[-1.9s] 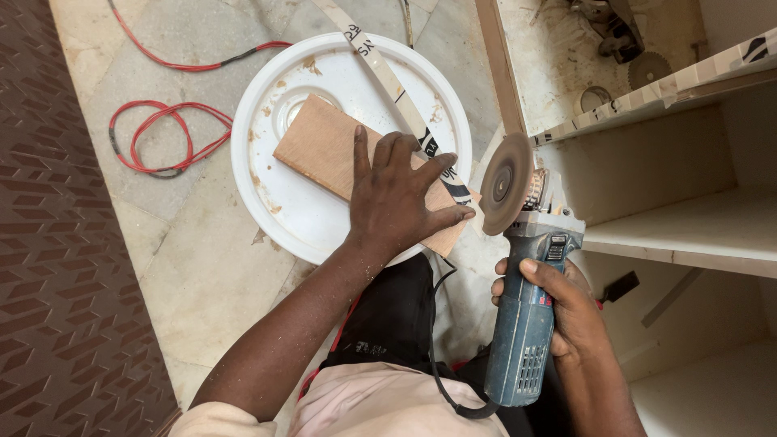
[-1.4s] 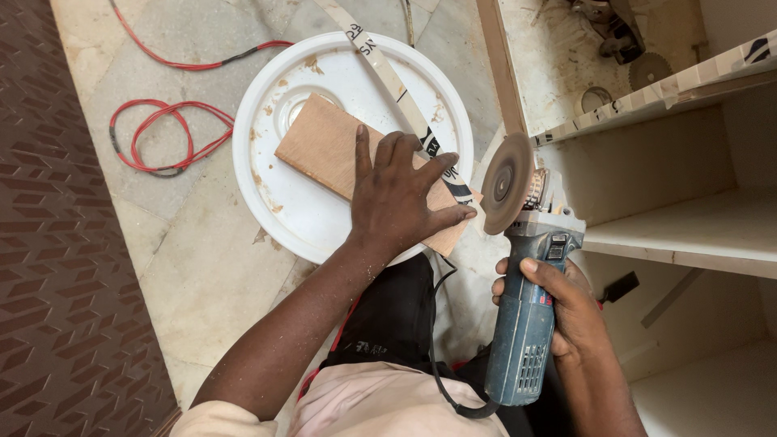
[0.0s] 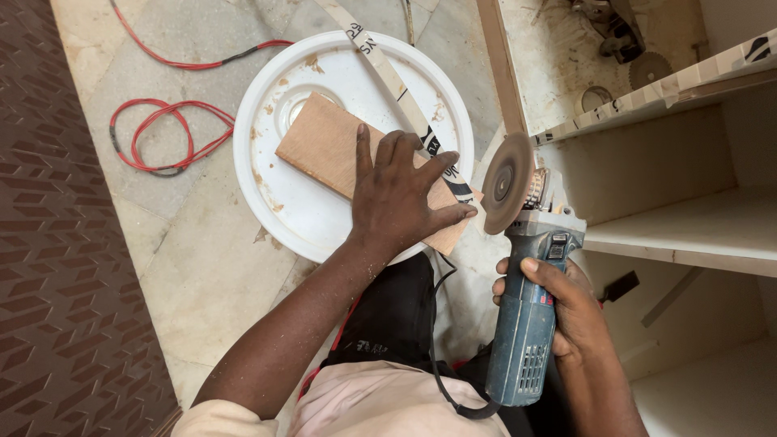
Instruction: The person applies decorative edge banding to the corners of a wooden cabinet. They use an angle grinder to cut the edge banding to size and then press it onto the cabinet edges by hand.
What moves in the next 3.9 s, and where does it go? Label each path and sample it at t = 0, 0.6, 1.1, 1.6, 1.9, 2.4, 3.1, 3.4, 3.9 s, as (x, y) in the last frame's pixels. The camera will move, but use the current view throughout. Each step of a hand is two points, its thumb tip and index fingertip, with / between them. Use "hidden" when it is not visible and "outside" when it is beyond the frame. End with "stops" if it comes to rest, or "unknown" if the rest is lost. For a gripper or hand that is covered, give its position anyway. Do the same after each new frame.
blue angle grinder: (532, 262) (536, 262) (532, 263) (531, 263) (531, 262) (529, 262) (546, 265) (557, 265) (555, 274)
right hand: (529, 261)/(518, 249) (534, 262)/(525, 245) (530, 263)/(520, 248) (528, 263)/(519, 250) (528, 263)/(516, 251) (527, 262)/(516, 251) (571, 257)/(533, 241) (599, 262)/(544, 241) (567, 285)/(543, 255)

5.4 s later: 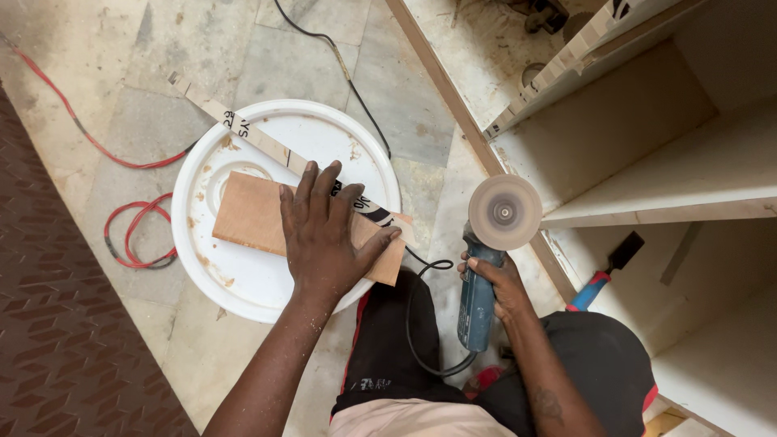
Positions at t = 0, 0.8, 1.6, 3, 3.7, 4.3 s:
blue angle grinder: (488, 255) (480, 238) (476, 229) (486, 229) (486, 229) hidden
printed edge banding strip: (277, 151) (267, 145) (266, 135) (289, 156) outside outside
left hand: (395, 231)/(356, 189) (391, 224)/(354, 187) (389, 223)/(354, 187) (411, 218)/(384, 198) outside outside
right hand: (472, 261)/(471, 244) (463, 238)/(469, 229) (462, 229)/(474, 227) (458, 282)/(451, 280) unknown

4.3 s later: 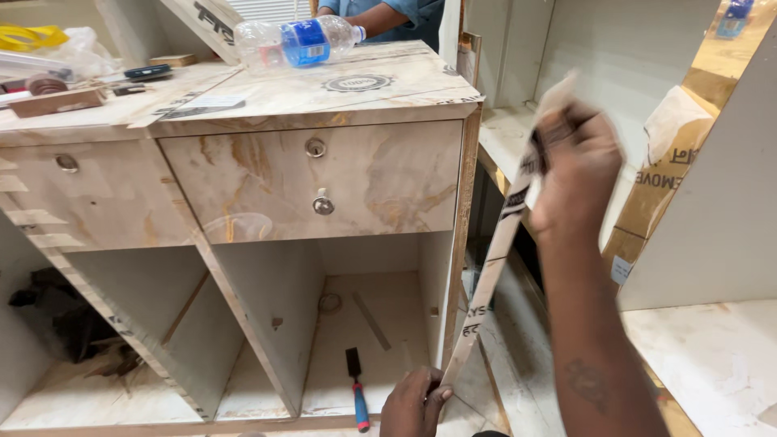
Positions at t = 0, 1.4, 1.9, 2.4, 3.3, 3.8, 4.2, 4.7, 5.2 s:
printed edge banding strip: (498, 251) (461, 222) (452, 210) (453, 207) (450, 208) (453, 209) stops
left hand: (448, 391)/(437, 385) (466, 185)/(466, 136) (459, 171)/(460, 129) (461, 159)/(463, 128) (461, 147)/(461, 125) (462, 146)/(462, 124) (460, 146)/(468, 118) (471, 162)/(468, 122) (470, 165)/(468, 120)
right hand: (552, 113)/(559, 107) (471, 131)/(484, 109) (472, 123)/(482, 109) (471, 115)/(482, 112) (474, 114)/(481, 117) (477, 120)/(480, 116) (475, 126)/(482, 119) stops

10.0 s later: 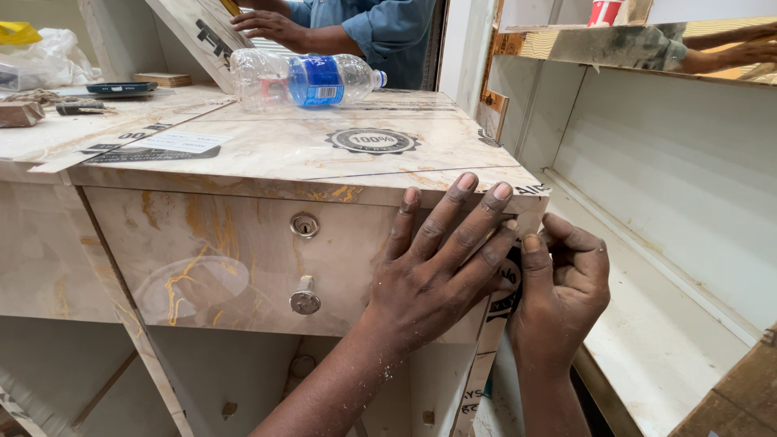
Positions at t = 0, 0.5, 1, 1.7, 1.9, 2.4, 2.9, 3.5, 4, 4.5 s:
printed edge banding strip: (489, 340) (489, 341) (488, 341) (513, 340) (523, 342) (539, 343) (542, 343) (536, 345) (521, 345) (513, 354)
right hand: (532, 239)/(543, 227) (532, 239)/(543, 224) (528, 239)/(537, 228) (540, 252)/(550, 216) (534, 249)/(543, 208) (536, 244)/(553, 202) (536, 239)/(558, 197) (534, 243)/(554, 204) (523, 249)/(543, 214) (521, 253)/(542, 216)

